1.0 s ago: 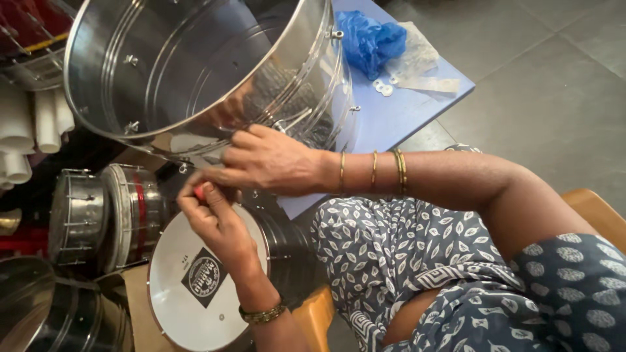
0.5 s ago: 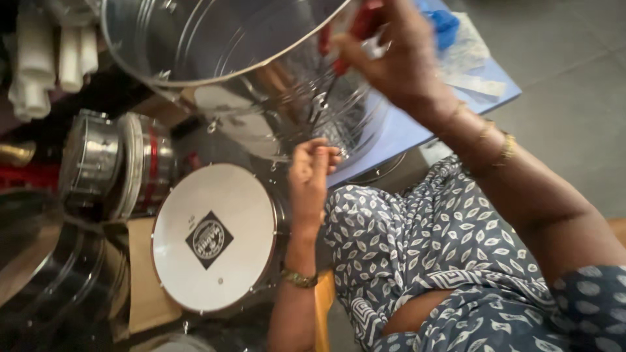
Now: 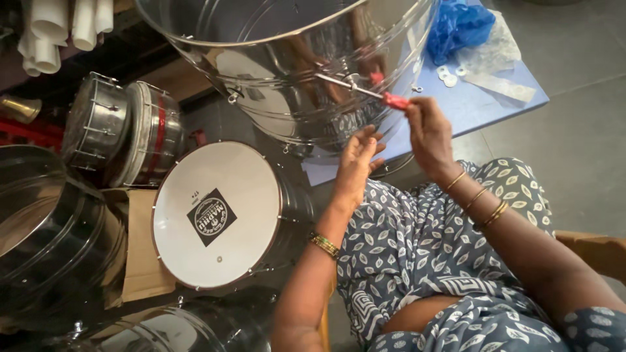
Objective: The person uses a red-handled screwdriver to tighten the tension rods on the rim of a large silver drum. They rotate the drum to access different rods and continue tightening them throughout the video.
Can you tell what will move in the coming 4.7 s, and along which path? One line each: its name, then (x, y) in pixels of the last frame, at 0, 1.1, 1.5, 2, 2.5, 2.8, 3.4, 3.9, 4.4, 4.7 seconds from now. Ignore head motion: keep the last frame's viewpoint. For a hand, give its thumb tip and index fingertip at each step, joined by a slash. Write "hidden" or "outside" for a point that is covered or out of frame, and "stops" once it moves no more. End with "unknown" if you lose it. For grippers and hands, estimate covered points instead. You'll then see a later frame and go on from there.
red-handled screwdriver: (381, 97) (336, 125) (286, 119) (367, 15) (379, 84) (382, 106) (354, 112) (350, 108) (347, 113) (345, 115)
large silver drum shell: (293, 59) (293, 59) (293, 59) (293, 59) (293, 59) (293, 59) (281, 7) outside outside outside
left hand: (371, 140)/(375, 130) (339, 140)/(338, 129) (230, 137)/(223, 128) (413, 21)/outside (495, 50)/(463, 35) (460, 84)/(435, 91) (415, 119)/(395, 123) (408, 116)/(387, 119) (402, 114)/(380, 117) (402, 121)/(379, 124)
right hand: (409, 102)/(410, 98) (348, 76)/(341, 80) (375, 103)/(356, 87) (340, 158)/(333, 120) (356, 211)/(341, 198) (417, 249)/(396, 242) (282, 134)/(278, 122) (240, 116)/(200, 73) (238, 108)/(221, 87) (265, 114)/(266, 96)

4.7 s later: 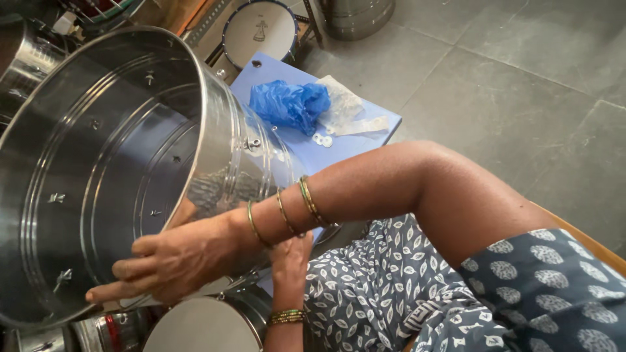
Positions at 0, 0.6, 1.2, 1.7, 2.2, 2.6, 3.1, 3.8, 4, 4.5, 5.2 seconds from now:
red-handled screwdriver: (258, 225) (258, 231) (282, 223) (281, 221) (279, 219) (261, 236) (255, 244) (252, 249) (266, 243) (348, 189) (350, 190)
large silver drum shell: (142, 166) (138, 175) (135, 198) (180, 256) (179, 256) (179, 243) (174, 230) (172, 214) stops
left hand: (305, 200)/(290, 213) (302, 213)/(301, 221) (281, 219)/(287, 209) (285, 205)/(285, 199) (274, 227)/(275, 216) (242, 274)/(260, 240) (230, 291)/(254, 254) (240, 264)/(245, 247) (269, 250)/(272, 237) (324, 223)/(316, 224) (251, 134)/(254, 125)
right hand: (173, 292)/(166, 275) (176, 270)/(185, 257) (206, 270)/(203, 261) (181, 248)/(118, 275) (178, 243)/(117, 268) (191, 220)/(142, 235) (194, 216)/(142, 228) (267, 265)/(256, 244) (269, 264)/(267, 248) (336, 214)/(332, 209) (330, 202)/(328, 198)

